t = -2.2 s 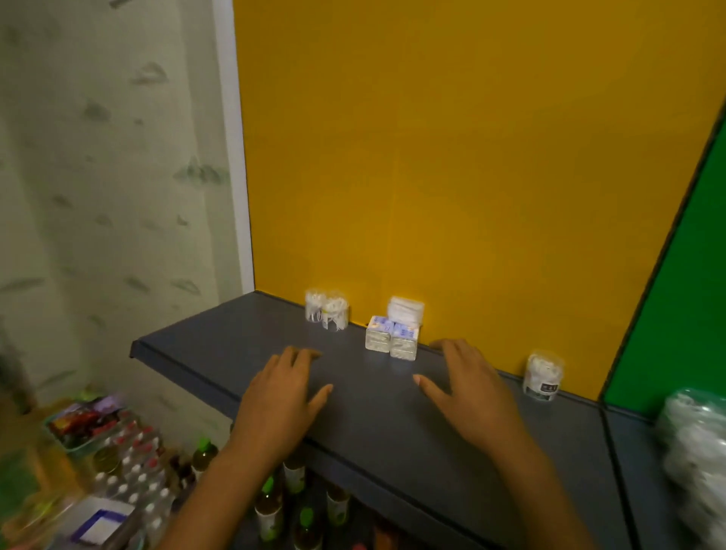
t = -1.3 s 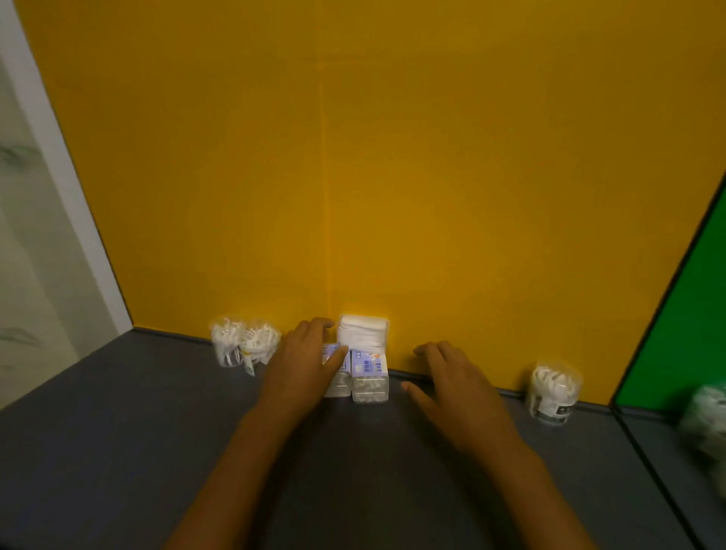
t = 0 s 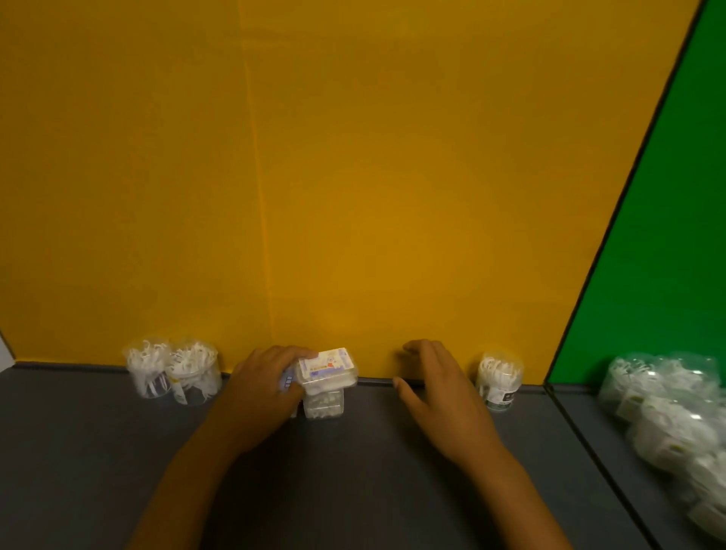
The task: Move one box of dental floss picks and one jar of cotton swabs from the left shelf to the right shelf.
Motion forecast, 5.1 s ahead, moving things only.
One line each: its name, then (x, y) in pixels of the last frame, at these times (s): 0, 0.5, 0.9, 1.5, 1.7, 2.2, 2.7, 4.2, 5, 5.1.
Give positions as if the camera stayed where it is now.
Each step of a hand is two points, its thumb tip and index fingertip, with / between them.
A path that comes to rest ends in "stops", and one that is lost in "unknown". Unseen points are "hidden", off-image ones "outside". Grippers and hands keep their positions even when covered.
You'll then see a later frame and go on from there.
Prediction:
flat clear floss pick box with white label: (326, 370) (351, 361) (421, 397) (376, 422) (395, 459) outside outside outside outside outside
slim cotton swab jar with black label: (499, 381) (499, 381) (497, 378) (504, 398) (562, 450) outside outside outside outside outside
left hand: (312, 378)/(314, 351) (348, 393)/(337, 348) (407, 425)/(397, 368) (358, 471)/(346, 395) (378, 535)/(361, 433) outside outside outside outside outside
right hand: (394, 376)/(403, 348) (444, 359)/(450, 339) (478, 370)/(526, 359) (480, 416)/(512, 392) (529, 469)/(566, 429) outside outside outside outside outside

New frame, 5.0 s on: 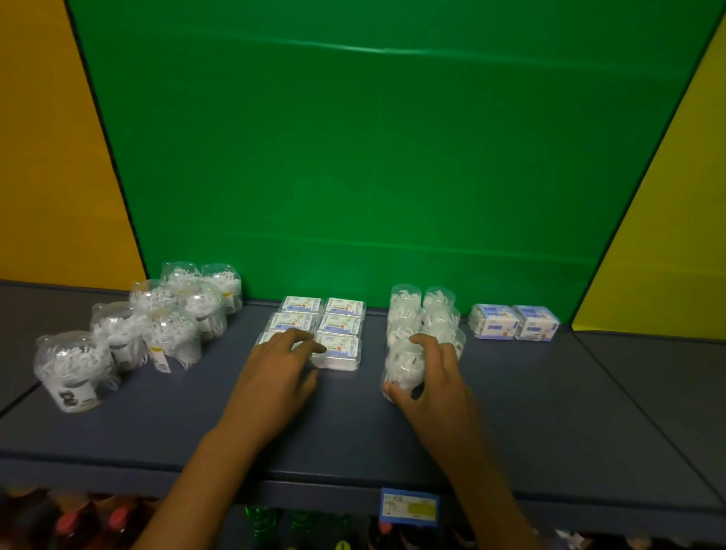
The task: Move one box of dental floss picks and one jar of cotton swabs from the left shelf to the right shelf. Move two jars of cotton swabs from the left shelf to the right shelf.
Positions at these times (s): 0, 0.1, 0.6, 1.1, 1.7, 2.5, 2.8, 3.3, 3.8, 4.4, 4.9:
left hand: (314, 372)/(323, 349) (310, 376)/(320, 352) (256, 374)/(256, 338) outside outside outside outside outside outside outside outside
right hand: (384, 382)/(412, 336) (383, 384)/(410, 338) (356, 352)/(382, 311) (10, 396)/(67, 326) outside outside outside outside outside outside outside

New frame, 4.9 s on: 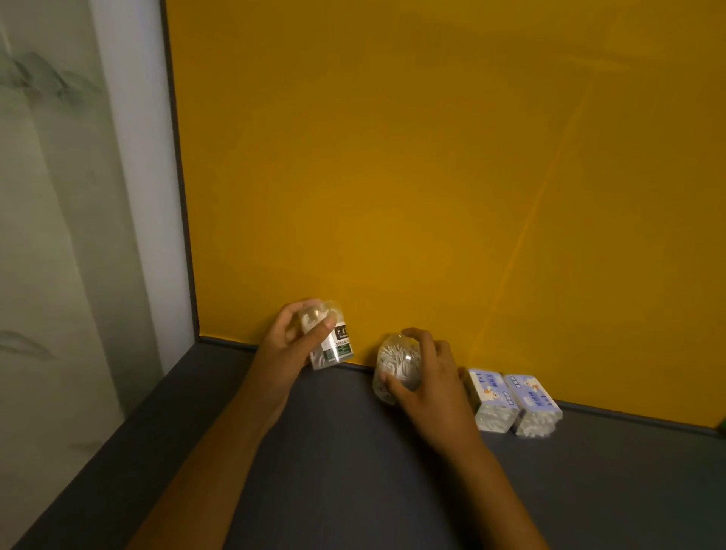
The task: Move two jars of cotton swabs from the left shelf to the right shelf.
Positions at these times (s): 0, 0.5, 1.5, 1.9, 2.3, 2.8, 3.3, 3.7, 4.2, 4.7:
slim cotton swab jar with black label: (327, 336) (361, 350) outside outside outside outside outside outside outside outside
wide cotton swab jar with white and yellow label: (398, 366) (450, 369) outside outside outside outside outside outside outside outside
left hand: (334, 321)/(325, 300) (369, 347)/(351, 315) unknown
right hand: (384, 374)/(404, 331) (441, 381)/(477, 333) unknown

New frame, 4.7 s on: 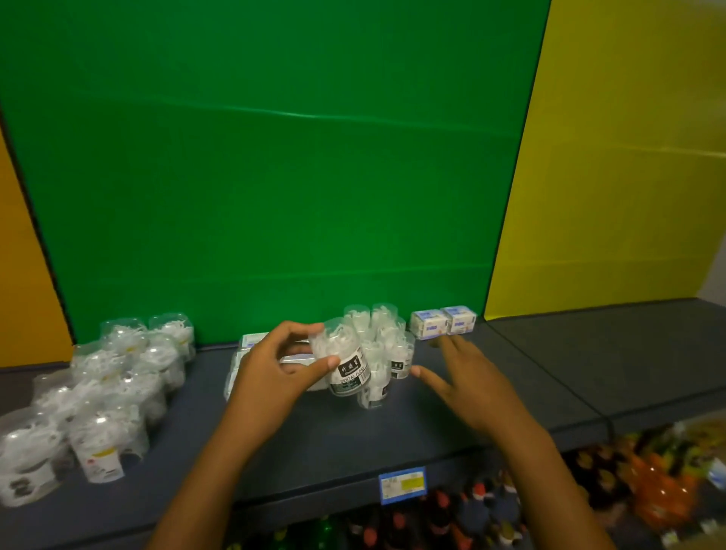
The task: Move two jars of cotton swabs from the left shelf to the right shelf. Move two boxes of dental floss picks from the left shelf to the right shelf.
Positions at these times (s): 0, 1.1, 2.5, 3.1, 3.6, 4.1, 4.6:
slim cotton swab jar with black label: (341, 358) (415, 373) hidden hidden hidden hidden hidden
left hand: (336, 359)/(325, 332) (418, 377)/(410, 348) unknown
right hand: (413, 365)/(431, 339) (452, 352)/(452, 331) outside outside outside outside outside

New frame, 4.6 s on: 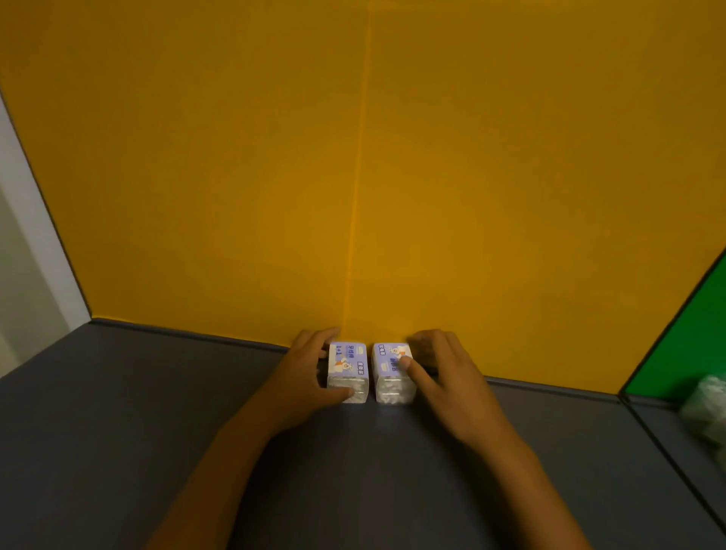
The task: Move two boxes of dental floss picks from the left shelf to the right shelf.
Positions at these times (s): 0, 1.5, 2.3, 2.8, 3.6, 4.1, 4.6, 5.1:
purple-label floss pick twin box: (348, 371) (363, 386) hidden hidden hidden hidden hidden outside
purple-label floss pick twin box: (394, 372) (481, 415) outside hidden hidden hidden hidden outside
left hand: (353, 389)/(338, 324) (355, 400)/(325, 352) unknown
right hand: (402, 358)/(410, 337) (474, 467)/(496, 378) unknown

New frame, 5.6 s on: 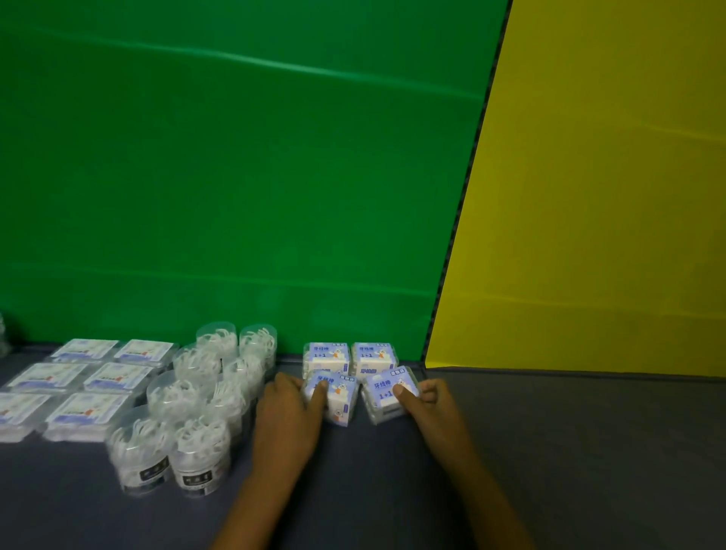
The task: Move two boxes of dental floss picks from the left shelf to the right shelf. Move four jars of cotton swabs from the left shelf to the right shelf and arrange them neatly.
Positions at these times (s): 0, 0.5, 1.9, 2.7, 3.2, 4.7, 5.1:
purple-label floss pick twin box: (390, 394) (405, 407) outside hidden hidden hidden hidden
left hand: (324, 379)/(304, 392) (333, 412)/(316, 387) unknown
right hand: (395, 386)/(411, 394) (412, 391)/(427, 378) unknown

